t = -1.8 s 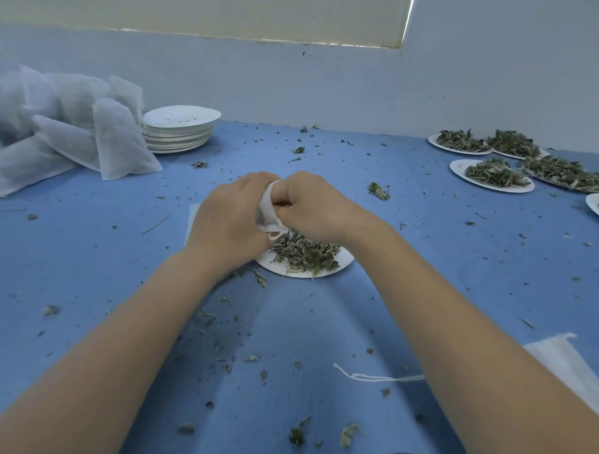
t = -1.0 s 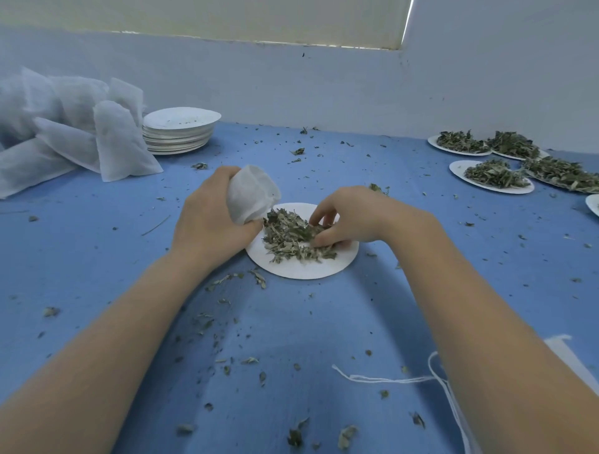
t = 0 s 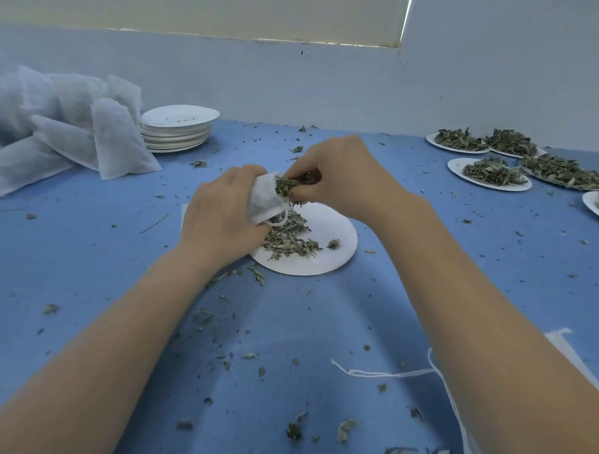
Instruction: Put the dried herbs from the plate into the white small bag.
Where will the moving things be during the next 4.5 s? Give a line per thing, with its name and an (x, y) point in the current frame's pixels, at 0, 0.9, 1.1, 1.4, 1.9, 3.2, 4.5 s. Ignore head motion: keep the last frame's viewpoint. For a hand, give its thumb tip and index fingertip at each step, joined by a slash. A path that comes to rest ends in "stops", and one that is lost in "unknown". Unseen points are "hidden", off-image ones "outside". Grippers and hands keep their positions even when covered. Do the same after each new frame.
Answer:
small white drawstring bag: (265, 198) (267, 193) (264, 194) (264, 194) (247, 189) (252, 201) (263, 201)
portion of dried herbs: (294, 185) (289, 237) (289, 237) (289, 237) (289, 237) (287, 209) (297, 244)
left hand: (262, 218)/(259, 176) (286, 207)/(267, 168) (274, 209)/(262, 168) (281, 207)/(267, 168) (248, 208)/(240, 162) (242, 222)/(240, 179) (273, 214)/(264, 180)
right hand: (291, 190)/(280, 188) (281, 185)/(266, 188) (277, 197)/(253, 203) (280, 195)/(268, 208) (288, 176)/(272, 170) (282, 195)/(263, 197) (275, 196)/(261, 201)

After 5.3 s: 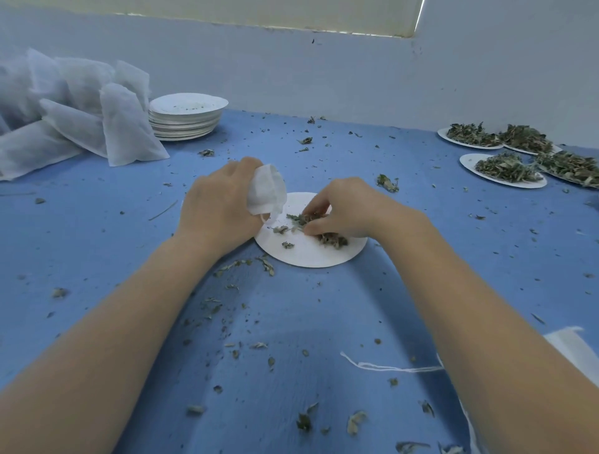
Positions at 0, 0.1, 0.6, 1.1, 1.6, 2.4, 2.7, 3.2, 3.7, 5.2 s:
small white drawstring bag: (266, 192) (266, 192) (271, 196) (269, 188) (261, 187) (255, 189) (257, 191) (253, 189) (253, 192) (252, 180)
portion of dried herbs: (316, 229) (316, 229) (305, 191) (300, 234) (300, 234) (300, 234) (309, 241) (287, 241) (274, 246) hidden
left hand: (256, 204)/(256, 168) (257, 206)/(256, 169) (267, 213)/(261, 175) (285, 201)/(270, 166) (267, 201)/(256, 166) (260, 202)/(249, 167) (260, 205)/(250, 171) (256, 203)/(246, 169) (257, 204)/(246, 172) (256, 202)/(241, 166)
right hand: (300, 230)/(300, 214) (302, 228)/(299, 216) (298, 182)/(291, 192) (286, 184)/(262, 181) (302, 169)/(277, 166) (328, 203)/(296, 217) (325, 214)/(311, 223) (305, 221)/(270, 234) (282, 244)/(276, 244) (287, 269)/(322, 193)

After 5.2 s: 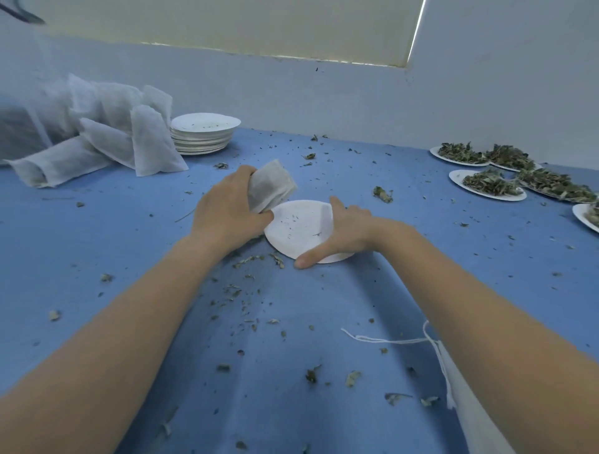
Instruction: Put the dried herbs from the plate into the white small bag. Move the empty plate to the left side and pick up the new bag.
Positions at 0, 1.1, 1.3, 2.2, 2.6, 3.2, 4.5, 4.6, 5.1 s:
small white drawstring bag: (269, 187) (153, 120) (155, 119) (167, 136) stops
white paper plate: (307, 230) (206, 122) (211, 124) stops
white paper plate: (488, 186) (488, 186) (488, 186) (488, 186) (488, 186) (490, 182) (325, 237) (333, 237) (324, 246)
portion of dried herbs: (490, 183) (490, 183) (490, 183) (490, 183) (490, 183) (492, 179) (325, 234) (334, 233) (329, 240)
small white drawstring bag: (479, 419) (479, 419) (479, 419) (479, 419) (479, 419) (479, 419) (479, 419) (479, 419) (505, 423)
left hand: (268, 207)/(256, 176) (163, 135)/(128, 118) (165, 131)/(123, 112) (378, 163)/(366, 130) (462, 188)/(451, 171) (462, 188)/(455, 177) (289, 254)/(286, 234) (307, 253)/(303, 227) (460, 326)/(451, 287)
right hand: (294, 264)/(324, 202) (178, 126)/(225, 108) (171, 124)/(214, 103) (385, 156)/(406, 142) (469, 188)/(514, 175) (464, 189)/(532, 174) (288, 263)/(367, 212) (305, 263)/(378, 209) (479, 347)/(493, 328)

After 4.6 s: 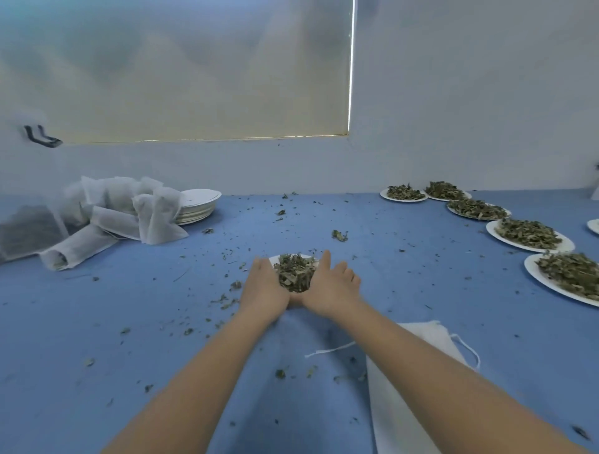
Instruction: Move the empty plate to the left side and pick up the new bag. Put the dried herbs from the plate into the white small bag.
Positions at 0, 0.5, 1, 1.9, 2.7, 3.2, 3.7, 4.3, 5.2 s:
portion of dried herbs: (296, 271) (292, 278) (292, 278) (292, 278) (292, 278) (284, 277) (288, 262) (283, 266) (292, 271)
small white drawstring bag: (412, 388) (452, 435) (462, 428) (306, 248) (250, 230) (251, 257) (254, 263) (257, 257) (256, 250)
left hand: (276, 289)/(272, 271) (378, 322)/(375, 297) (399, 305)/(394, 270) (302, 207)/(312, 199) (255, 252)/(255, 212) (251, 276)/(255, 245) (256, 286)/(260, 250) (269, 273)/(263, 249) (273, 265)/(263, 240)
right hand: (275, 298)/(327, 249) (389, 333)/(408, 322) (402, 300)/(394, 287) (301, 212)/(305, 239) (253, 197)/(240, 225) (282, 290)/(277, 270) (278, 249)/(275, 242) (267, 264)/(268, 242) (274, 246)/(271, 224)

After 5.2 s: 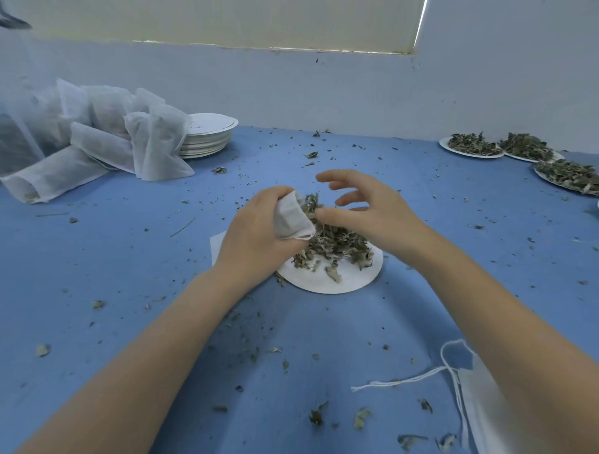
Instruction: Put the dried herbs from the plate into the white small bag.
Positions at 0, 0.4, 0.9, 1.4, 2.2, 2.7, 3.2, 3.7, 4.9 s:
portion of dried herbs: (332, 243) (323, 239) (336, 259) (334, 240) (325, 244) (316, 234) (315, 252) (315, 252) (309, 252)
small white drawstring bag: (292, 218) (294, 222) (299, 226) (294, 227) (285, 222) (291, 224) (295, 224) (288, 220) (270, 221)
left hand: (307, 233)/(296, 194) (306, 236)/(297, 198) (314, 244)/(308, 199) (289, 249)/(289, 202) (281, 243)/(280, 197) (291, 245)/(287, 200) (309, 235)/(301, 208) (301, 233)/(298, 208) (267, 242)/(266, 201)
right hand: (314, 208)/(312, 173) (300, 221)/(299, 207) (297, 233)/(286, 227) (344, 261)/(343, 225) (345, 241)/(362, 248) (313, 214)/(316, 209) (304, 221)/(289, 233) (313, 197)/(303, 183) (299, 250)/(293, 233)

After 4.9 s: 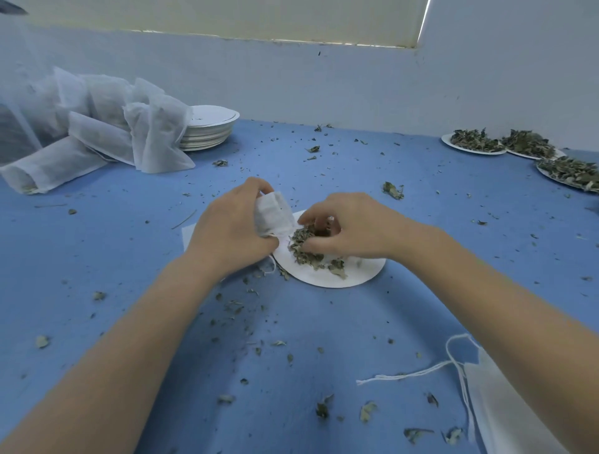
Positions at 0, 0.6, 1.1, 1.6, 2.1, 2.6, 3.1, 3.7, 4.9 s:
portion of dried herbs: (314, 245) (320, 232) (324, 261) (324, 261) (324, 261) (323, 251) (331, 227) (309, 189) (328, 258)
small white drawstring bag: (273, 214) (273, 224) (286, 223) (294, 231) (280, 214) (275, 211) (278, 215) (278, 203) (287, 213)
left hand: (270, 235)/(270, 194) (276, 244)/(274, 209) (302, 237)/(294, 208) (296, 238)/(276, 232) (277, 237)/(277, 199) (275, 231)/(268, 194) (274, 236)/(272, 200) (283, 226)/(277, 193) (277, 237)/(277, 197)
right hand: (303, 243)/(296, 226) (315, 228)/(307, 229) (289, 221)/(272, 211) (301, 230)/(289, 248) (344, 201)/(315, 200) (324, 225)/(310, 216) (322, 212)/(318, 208) (307, 199)/(304, 179) (325, 204)/(315, 197)

